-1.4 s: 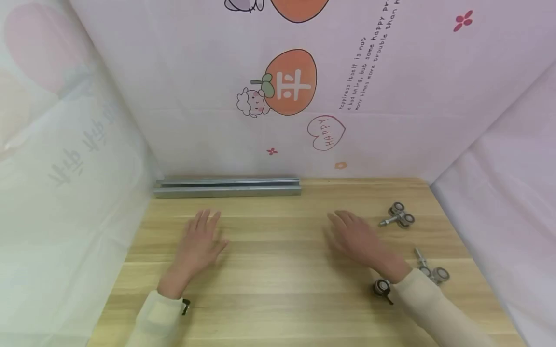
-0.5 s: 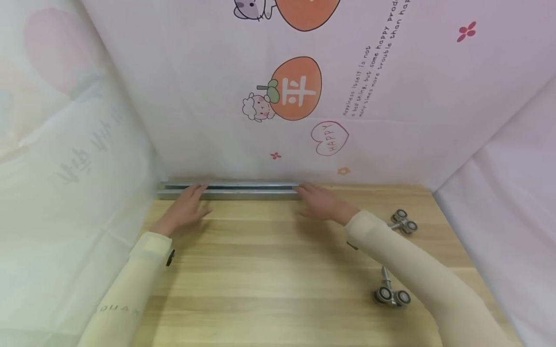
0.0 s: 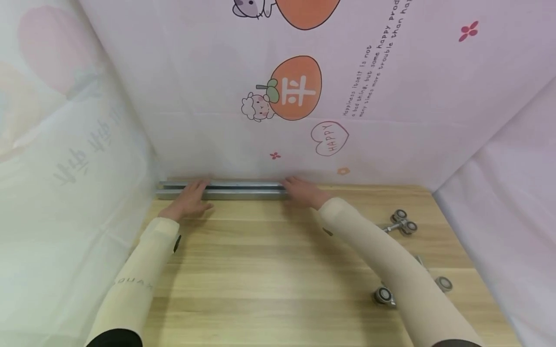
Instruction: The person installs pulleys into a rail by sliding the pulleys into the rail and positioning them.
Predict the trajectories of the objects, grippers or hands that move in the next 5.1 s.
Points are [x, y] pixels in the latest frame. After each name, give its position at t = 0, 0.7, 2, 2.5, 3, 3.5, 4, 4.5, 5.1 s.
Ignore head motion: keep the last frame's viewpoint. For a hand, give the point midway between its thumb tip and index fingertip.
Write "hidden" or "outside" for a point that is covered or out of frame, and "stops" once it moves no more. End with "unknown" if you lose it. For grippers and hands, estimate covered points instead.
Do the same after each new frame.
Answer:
silver metal channel rail: [231, 190] [230, 191] [229, 193] [232, 198] [234, 208] [237, 228] [245, 246] [246, 251] [246, 251]
left hand: [216, 192] [217, 190] [217, 193] [220, 197] [223, 209] [224, 229] [228, 246] [228, 252] [226, 250]
right hand: [288, 192] [285, 192] [288, 194] [294, 202] [304, 205] [311, 230] [317, 251] [317, 257] [322, 252]

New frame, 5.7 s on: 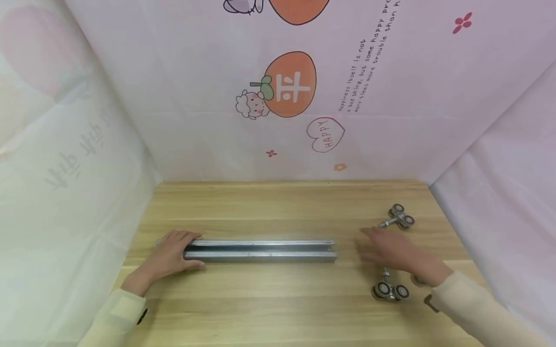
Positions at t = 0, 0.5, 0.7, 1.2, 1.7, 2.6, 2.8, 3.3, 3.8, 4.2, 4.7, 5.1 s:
metal wheeled pulley with bolt: [390, 287] [390, 287] [390, 287] [391, 290] [389, 292] [385, 286] [384, 281] [374, 266] [372, 266] [371, 264] [361, 258] [355, 253]
right hand: [366, 243] [386, 256] [385, 268] [383, 272] [382, 270] [385, 265] [384, 261] [380, 259] [377, 263] [379, 263] [370, 255] [363, 248]

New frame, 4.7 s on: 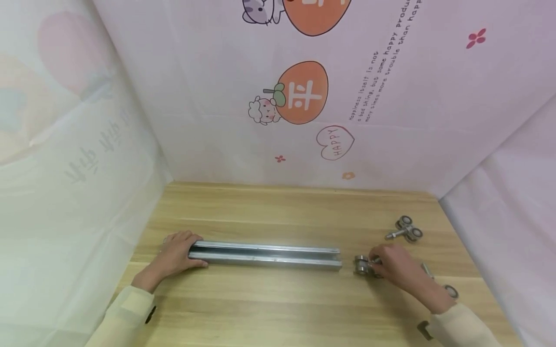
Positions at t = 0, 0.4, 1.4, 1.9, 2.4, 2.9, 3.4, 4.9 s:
metal wheeled pulley with bolt: [367, 265] [361, 258] [349, 258] [345, 258] [340, 257] [336, 256] [331, 257] [310, 255]
right hand: [375, 265] [369, 257] [354, 256] [352, 256] [347, 257] [341, 257] [336, 257] [315, 255]

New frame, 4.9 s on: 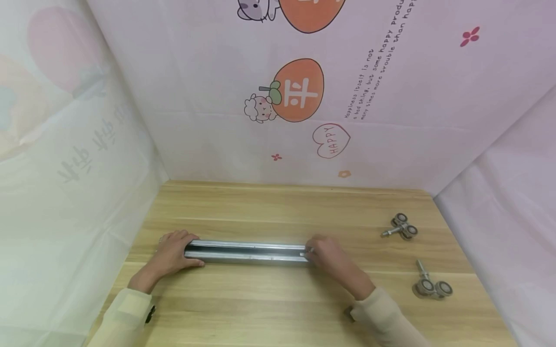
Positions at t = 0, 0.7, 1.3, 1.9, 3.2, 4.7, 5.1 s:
metal wheeled pulley with bolt: [307, 254] [297, 253] [286, 253] [276, 253] [259, 251] stops
left hand: [207, 251] [207, 251] [207, 252] [207, 252] [207, 252] [236, 237] [257, 239]
right hand: [312, 253] [302, 253] [291, 253] [281, 254] [264, 252] [298, 250] [306, 254]

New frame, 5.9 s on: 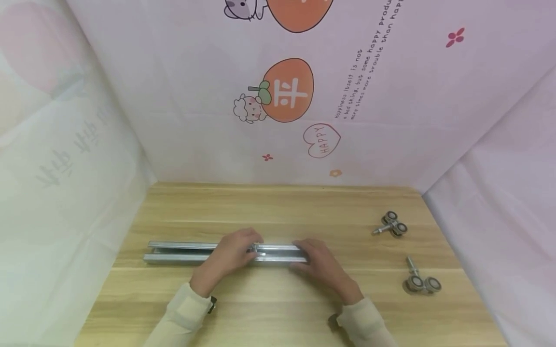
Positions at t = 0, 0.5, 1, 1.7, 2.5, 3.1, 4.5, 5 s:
metal wheeled pulley with bolt: [255, 251] [255, 252] [251, 252] [241, 252] [230, 252] [218, 252] [189, 252] [181, 251]
left hand: [265, 249] [261, 254] [257, 255] [248, 254] [237, 254] [224, 253] [197, 253] [188, 252]

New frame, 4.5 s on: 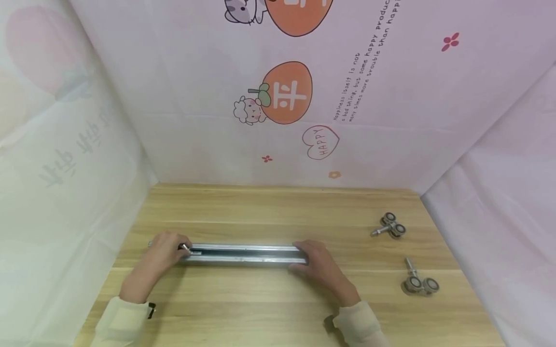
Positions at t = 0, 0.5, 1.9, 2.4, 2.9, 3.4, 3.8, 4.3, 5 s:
metal wheeled pulley with bolt: [189, 252] [181, 251] [170, 251] stops
left hand: [196, 252] [188, 252] [176, 252] [174, 251] [175, 251] [174, 247] [172, 253] [177, 255] [178, 254]
right hand: [297, 256] [297, 256] [296, 257] [296, 256] [296, 256] [302, 255] [324, 250] [363, 244] [407, 249]

